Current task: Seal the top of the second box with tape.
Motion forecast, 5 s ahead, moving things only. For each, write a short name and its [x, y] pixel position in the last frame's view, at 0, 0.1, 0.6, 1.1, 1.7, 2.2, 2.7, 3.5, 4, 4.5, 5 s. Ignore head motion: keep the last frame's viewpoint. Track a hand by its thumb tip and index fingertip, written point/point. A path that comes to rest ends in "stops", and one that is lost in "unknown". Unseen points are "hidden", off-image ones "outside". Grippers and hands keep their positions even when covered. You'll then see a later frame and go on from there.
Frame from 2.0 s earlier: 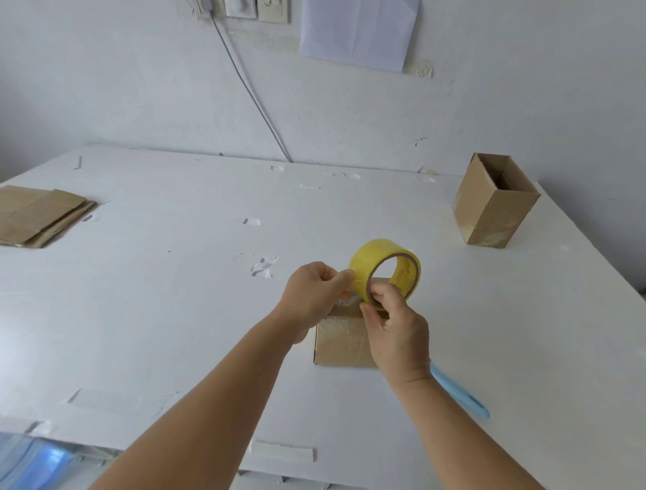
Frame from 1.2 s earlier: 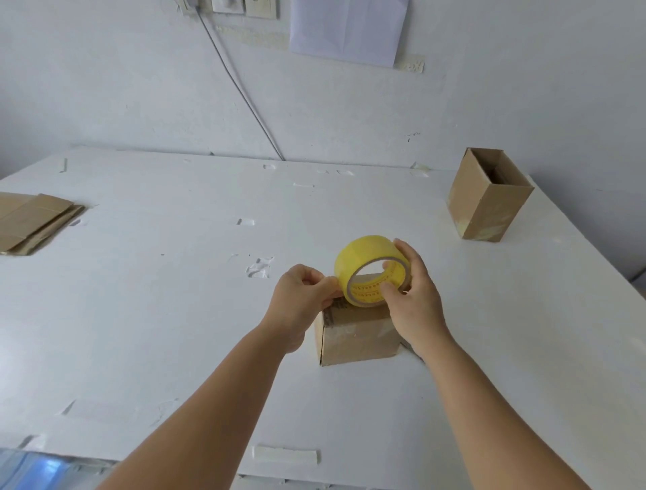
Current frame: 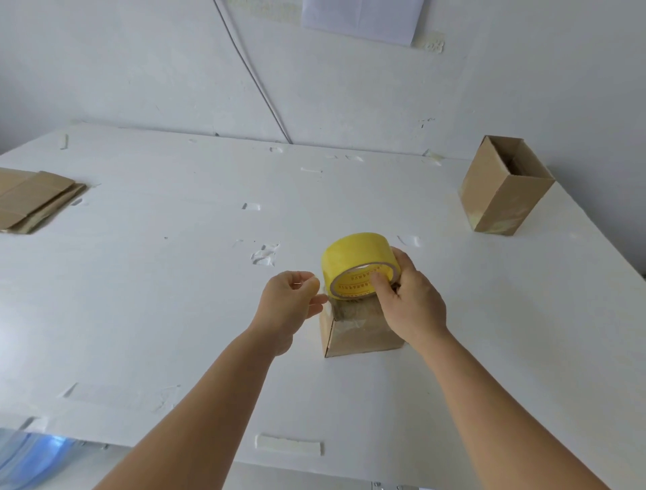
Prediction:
yellow tape roll: [360, 266] [361, 268] [369, 270] [383, 267] [381, 266] [382, 267] [399, 262] [464, 290] [446, 301] stops
closed cardboard box with torn surface: [360, 319] [360, 319] [360, 319] [360, 319] [360, 319] [368, 314] [376, 311] [380, 305] [382, 303] [371, 304] [368, 304]
left hand: [313, 279]/[317, 281] [312, 279]/[314, 280] [310, 281]/[306, 280] [318, 290]/[312, 290] [312, 300]/[306, 291] [370, 326]/[345, 291] [376, 318]/[355, 253] [375, 316]/[356, 249] [389, 319]/[367, 250] [443, 315]/[420, 271] [436, 304]/[425, 262]
right hand: [375, 268]/[384, 247] [375, 268]/[381, 258] [376, 292]/[380, 269] [394, 261]/[399, 241] [391, 264]/[396, 244] [393, 265]/[395, 247] [404, 267]/[411, 244] [446, 263]/[445, 265] [431, 276]/[432, 278] [428, 274]/[429, 277] [444, 278]/[439, 281]

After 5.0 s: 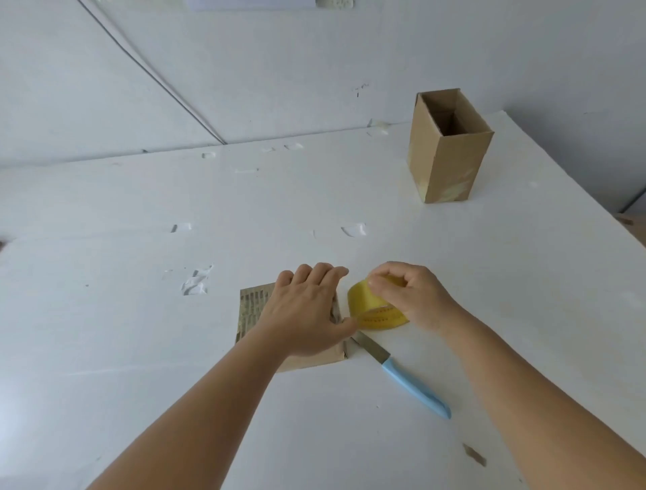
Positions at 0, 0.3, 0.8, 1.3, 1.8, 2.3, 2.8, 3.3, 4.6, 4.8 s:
yellow tape roll: [376, 304] [389, 305] [388, 297] [391, 292] [401, 282] [398, 282] [398, 279] [399, 256] [382, 230] [369, 219]
closed cardboard box with torn surface: [291, 326] [290, 327] [304, 345] [304, 345] [304, 345] [304, 345] [304, 345] [304, 345] [310, 344] [310, 344]
knife with blue handle: [401, 375] [401, 375] [401, 375] [401, 375] [401, 375] [398, 354] [402, 351] [376, 338] [408, 363] [408, 363]
left hand: [360, 314]/[349, 263] [371, 317]/[349, 270] [375, 293]/[386, 279] [379, 290]/[386, 290] [383, 285]/[381, 284] [379, 285]/[377, 281] [380, 282]/[380, 278] [378, 269]/[379, 264] [365, 251]/[367, 246] [358, 243]/[359, 236]
right hand: [369, 279]/[366, 284] [372, 282]/[371, 289] [382, 263]/[382, 275] [389, 272]/[393, 270] [388, 343]/[406, 323] [405, 351]/[401, 355] [405, 342]/[383, 298] [394, 346]/[373, 314] [349, 287]/[349, 306] [347, 289]/[344, 307]

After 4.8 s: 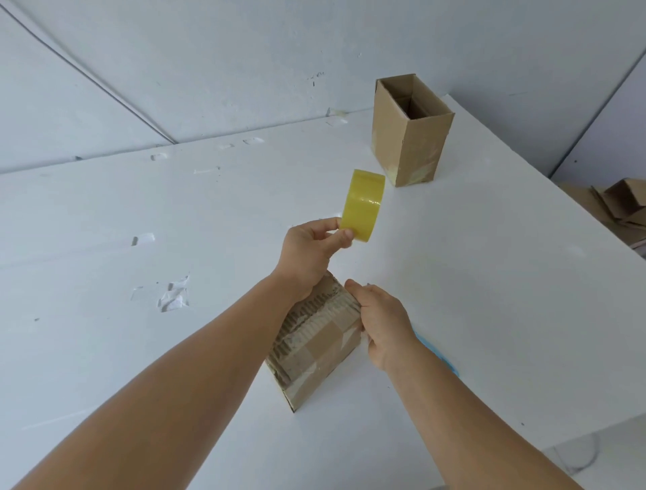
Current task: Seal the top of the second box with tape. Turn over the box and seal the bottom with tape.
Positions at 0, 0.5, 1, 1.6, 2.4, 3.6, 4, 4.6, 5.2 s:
yellow tape roll: [362, 205] [360, 204] [290, 202] [332, 233] [329, 241] [360, 278] [355, 287] [357, 297] [359, 302]
left hand: [354, 230]/[354, 224] [349, 228]/[351, 221] [291, 231]/[297, 229] [307, 253]/[312, 241] [285, 260]/[285, 264] [246, 300]/[255, 300] [248, 304]/[257, 307] [267, 307]/[261, 320] [330, 302]/[278, 257]
right hand: [346, 279]/[346, 297] [347, 291]/[335, 286] [314, 269]/[297, 277] [362, 199]/[333, 191] [356, 200]/[344, 199] [338, 254]/[335, 261] [335, 264]/[334, 266] [337, 271]/[333, 278] [339, 272]/[335, 277]

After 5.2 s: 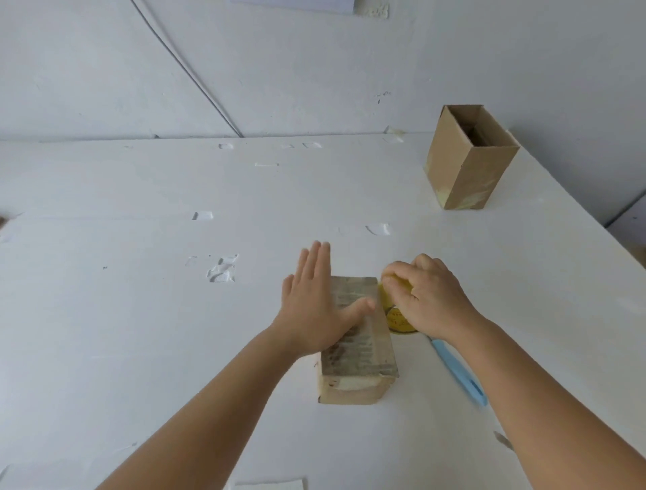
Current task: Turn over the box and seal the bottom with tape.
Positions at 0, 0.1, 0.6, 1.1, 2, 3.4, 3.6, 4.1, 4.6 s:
yellow tape roll: [400, 306] [397, 305] [408, 292] [424, 303] [441, 283] [436, 277] [438, 277] [439, 260] [439, 260]
closed cardboard box with torn surface: [356, 339] [355, 340] [353, 343] [352, 341] [371, 352] stops
knife with blue handle: [451, 361] [451, 361] [451, 361] [451, 361] [451, 361] [465, 340] [450, 331] [422, 322] hidden
left hand: [378, 299]/[331, 250] [394, 298]/[376, 248] [389, 293]/[382, 268] [392, 296]/[378, 280] [415, 286]/[424, 283] [418, 279]/[419, 276] [418, 281]/[419, 276] [419, 271]/[421, 266] [418, 271]/[417, 266]
right hand: [387, 274]/[380, 280] [383, 275]/[375, 273] [402, 267]/[399, 268] [411, 275]/[410, 283] [423, 330]/[466, 293] [476, 334]/[448, 295] [465, 335]/[436, 294] [437, 345]/[416, 307] [389, 283]/[387, 298]

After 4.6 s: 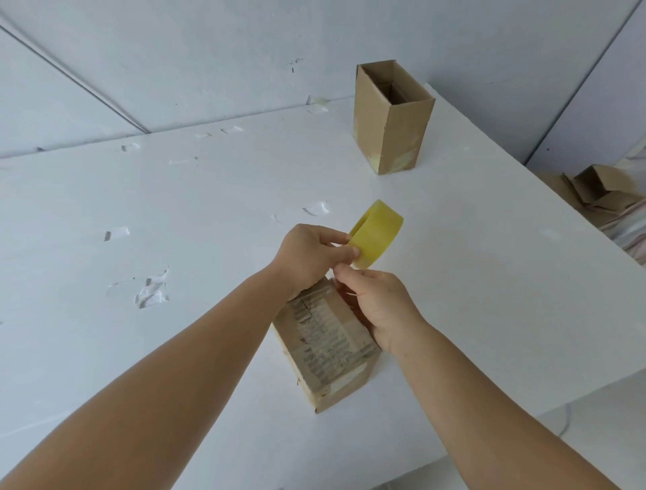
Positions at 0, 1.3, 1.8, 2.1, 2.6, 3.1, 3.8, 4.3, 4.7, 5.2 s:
yellow tape roll: [376, 233] [294, 179] [311, 245] [318, 252] [320, 257] [361, 280] [352, 291] [345, 302] stops
closed cardboard box with torn surface: [326, 343] [281, 298] [280, 312] [280, 312] [280, 312] [280, 312] [280, 312] [280, 312] [281, 307] [285, 305]
left hand: [357, 249]/[356, 244] [280, 211]/[287, 202] [275, 280]/[272, 281] [281, 283]/[278, 290] [261, 271]/[270, 286] [222, 294]/[230, 313] [226, 304]/[232, 317] [246, 302]/[241, 306] [251, 346]/[245, 293] [283, 350]/[282, 296]
right hand: [329, 268]/[330, 285] [287, 246]/[280, 242] [338, 208]/[312, 197] [351, 231]/[330, 201] [336, 199]/[327, 218] [334, 248]/[341, 255] [327, 264]/[338, 268] [321, 275]/[330, 281] stops

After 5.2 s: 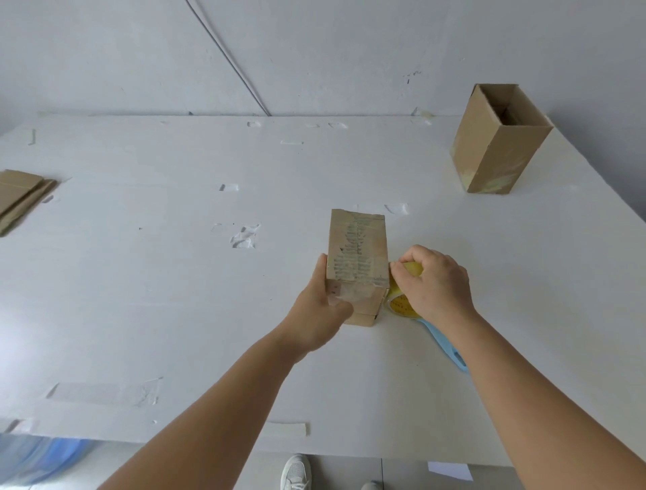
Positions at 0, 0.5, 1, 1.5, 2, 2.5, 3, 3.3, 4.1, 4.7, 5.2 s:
yellow tape roll: [406, 290] [406, 290] [409, 280] [418, 270] [421, 258] [433, 246] [437, 237] [435, 236] [435, 236] [433, 225] [432, 225]
closed cardboard box with torn surface: [357, 267] [357, 265] [346, 268] [340, 265] [345, 271] stops
knife with blue handle: [437, 335] [437, 335] [437, 335] [437, 335] [437, 335] [437, 335] [416, 314] [435, 314] [432, 285] [416, 289] [449, 316]
left hand: [343, 306]/[354, 261] [366, 286]/[375, 243] [394, 283]/[391, 257] [396, 276]/[388, 248] [416, 256]/[407, 253] [414, 254]/[424, 249] [406, 250]/[422, 244] [406, 251]/[421, 244] [407, 254]/[418, 246] [406, 244]/[418, 236] [409, 246]/[416, 238]
right hand: [394, 259]/[401, 268] [392, 258]/[399, 267] [417, 254]/[409, 261] [409, 242]/[409, 252] [419, 225]/[421, 237] [445, 262]/[473, 238] [417, 311]/[414, 290] [439, 315]/[426, 301] [446, 285]/[422, 258] [428, 308]/[416, 278] [386, 253]/[381, 267]

